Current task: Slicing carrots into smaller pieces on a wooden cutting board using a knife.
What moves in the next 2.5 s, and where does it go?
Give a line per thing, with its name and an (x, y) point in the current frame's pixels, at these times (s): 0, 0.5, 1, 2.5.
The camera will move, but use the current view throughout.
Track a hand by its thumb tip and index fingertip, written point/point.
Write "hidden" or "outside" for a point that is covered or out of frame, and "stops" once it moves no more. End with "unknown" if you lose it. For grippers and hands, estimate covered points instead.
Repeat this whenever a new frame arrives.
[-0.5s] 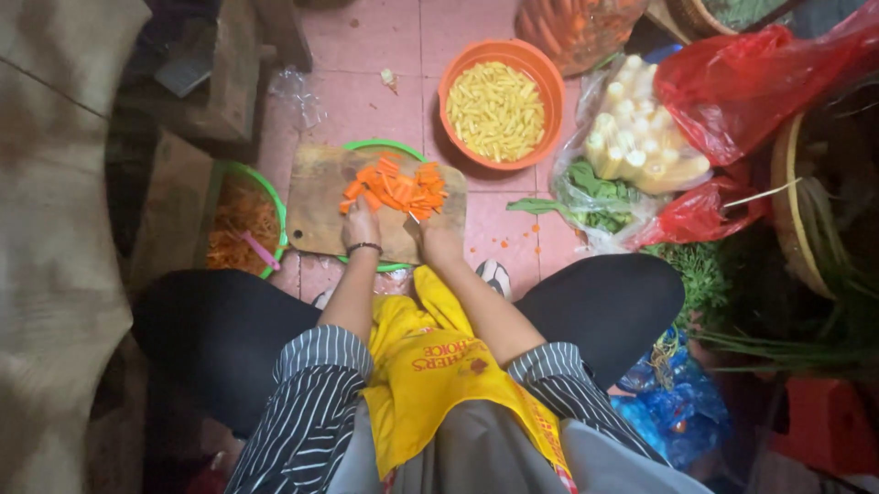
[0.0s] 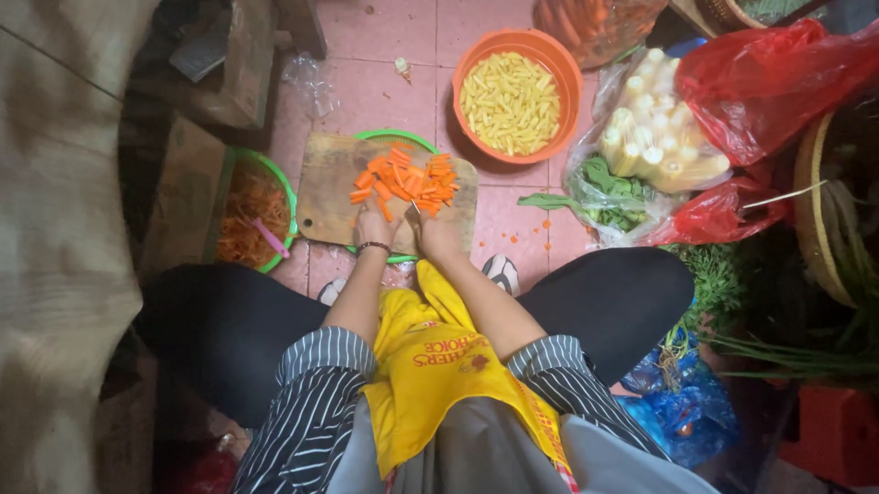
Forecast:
carrot piece: (385, 209) (403, 228) (410, 226) hidden
left hand: (400, 215)/(373, 199) (392, 221)/(394, 215) stops

